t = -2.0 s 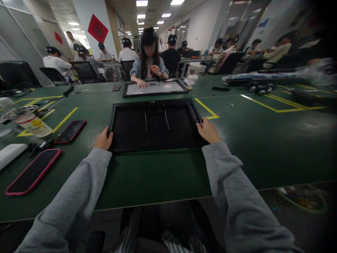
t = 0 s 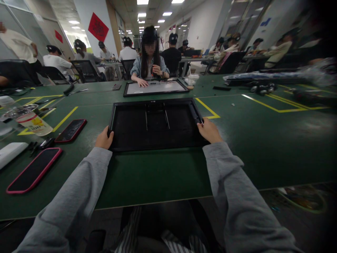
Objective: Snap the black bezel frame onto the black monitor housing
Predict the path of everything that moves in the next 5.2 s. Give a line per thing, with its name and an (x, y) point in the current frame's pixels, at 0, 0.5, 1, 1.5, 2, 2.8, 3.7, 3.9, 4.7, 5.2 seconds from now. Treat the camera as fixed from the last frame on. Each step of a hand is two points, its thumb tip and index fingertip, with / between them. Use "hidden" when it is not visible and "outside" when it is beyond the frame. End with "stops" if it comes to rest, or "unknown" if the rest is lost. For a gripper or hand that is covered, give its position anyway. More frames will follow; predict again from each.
black monitor bezel frame: (157, 124) (157, 125) (157, 125) (157, 125) (157, 125) (157, 125) (157, 125) (157, 125) (155, 93) (156, 119)
left hand: (113, 132)/(110, 126) (113, 132)/(110, 126) (113, 132)/(110, 126) (113, 132)/(110, 126) (113, 132)/(109, 126) (114, 133)/(110, 126) (114, 133)/(110, 126) (114, 133)/(110, 126) (98, 125)/(83, 112) (111, 129)/(107, 121)
right hand: (199, 124)/(200, 122) (198, 124)/(201, 121) (199, 124)/(201, 121) (199, 124)/(201, 121) (199, 124)/(201, 121) (199, 124)/(201, 120) (198, 124)/(201, 121) (199, 124)/(201, 121) (219, 112)/(226, 102) (203, 119)/(204, 116)

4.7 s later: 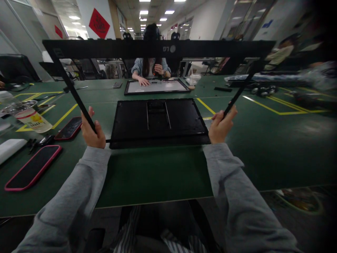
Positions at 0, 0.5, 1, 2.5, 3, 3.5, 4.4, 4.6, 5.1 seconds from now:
black monitor bezel frame: (158, 91) (157, 118) (158, 125) stops
left hand: (100, 123)/(85, 110) (112, 128)/(108, 119) (114, 131)/(112, 124) stops
right hand: (222, 113)/(230, 103) (205, 119)/(206, 117) (203, 123)/(204, 120) (203, 124)/(203, 122) (200, 125)/(203, 122) stops

